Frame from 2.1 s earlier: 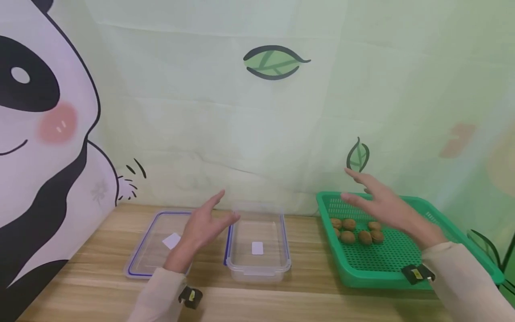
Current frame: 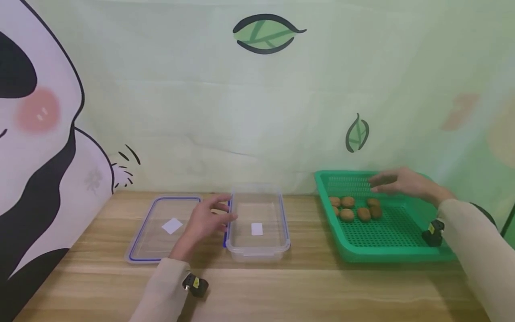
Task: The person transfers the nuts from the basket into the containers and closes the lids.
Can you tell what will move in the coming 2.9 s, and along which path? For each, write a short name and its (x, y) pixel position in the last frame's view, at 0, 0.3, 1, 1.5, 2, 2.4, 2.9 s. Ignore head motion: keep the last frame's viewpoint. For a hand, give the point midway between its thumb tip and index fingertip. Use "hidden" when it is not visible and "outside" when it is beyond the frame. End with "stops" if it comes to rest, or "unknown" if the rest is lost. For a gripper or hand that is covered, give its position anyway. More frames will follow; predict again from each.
brown walnut: (376, 213) (376, 213) (376, 213) (376, 213) (376, 213) (375, 213) (367, 186)
right hand: (359, 184) (359, 187) (357, 192) (358, 200) (359, 205) (359, 204) (355, 183)

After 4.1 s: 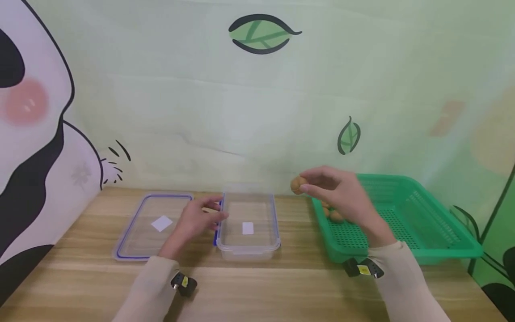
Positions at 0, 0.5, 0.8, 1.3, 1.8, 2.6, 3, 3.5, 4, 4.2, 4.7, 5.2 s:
brown walnut: (299, 185) (274, 197) (265, 202) (250, 215) (239, 230) (236, 238) (235, 240) (231, 246) stops
right hand: (295, 182) (273, 193) (265, 198) (249, 208) (238, 222) (233, 229) (231, 231) (234, 232) (236, 227) (240, 217) (259, 196) (286, 179)

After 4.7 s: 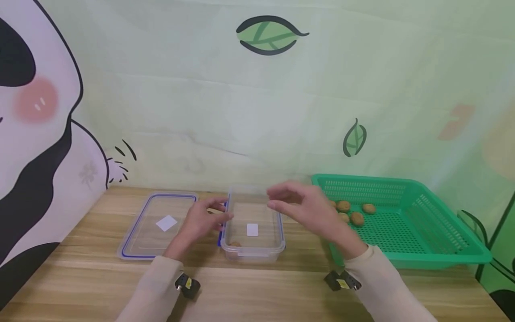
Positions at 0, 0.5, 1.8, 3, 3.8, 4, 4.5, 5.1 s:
brown walnut: (369, 208) (369, 208) (369, 208) (369, 208) (367, 208) (369, 210) (371, 215) (358, 191)
right hand: (265, 197) (292, 180) (339, 170) (355, 188) (355, 201) (355, 204) (356, 209) (346, 187)

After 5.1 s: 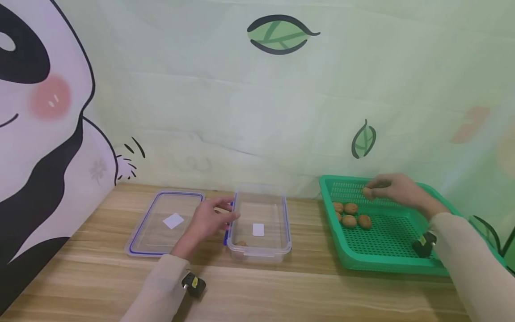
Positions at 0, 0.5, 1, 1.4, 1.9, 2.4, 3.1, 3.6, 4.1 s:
brown walnut: (368, 192) (351, 175) (336, 174) (320, 182) (297, 194) (275, 213) (257, 232) (255, 240) (254, 245)
right hand: (354, 188) (340, 173) (328, 172) (314, 179) (293, 191) (272, 206) (253, 226) (251, 232) (252, 234)

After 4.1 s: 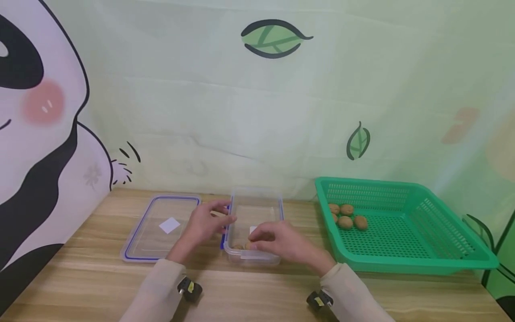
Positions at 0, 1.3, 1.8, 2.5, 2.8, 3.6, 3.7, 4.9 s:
right hand: (248, 237) (261, 215) (280, 198) (312, 176) (322, 174) (337, 182) (338, 184) (347, 208)

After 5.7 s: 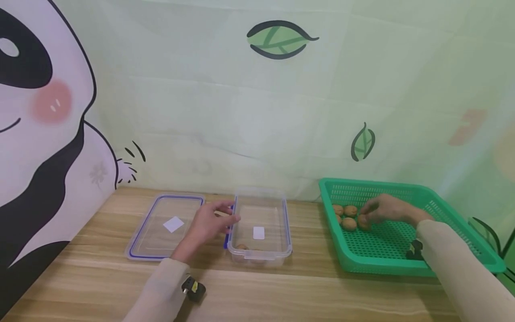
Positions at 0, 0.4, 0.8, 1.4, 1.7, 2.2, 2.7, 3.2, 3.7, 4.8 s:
brown walnut: (364, 221) (363, 207) (358, 194) (340, 184) (330, 185) (312, 195) (290, 215) (278, 229) (275, 238) (271, 249)
right hand: (349, 212) (349, 199) (345, 188) (330, 179) (322, 180) (304, 190) (283, 209) (272, 221) (268, 230) (269, 238)

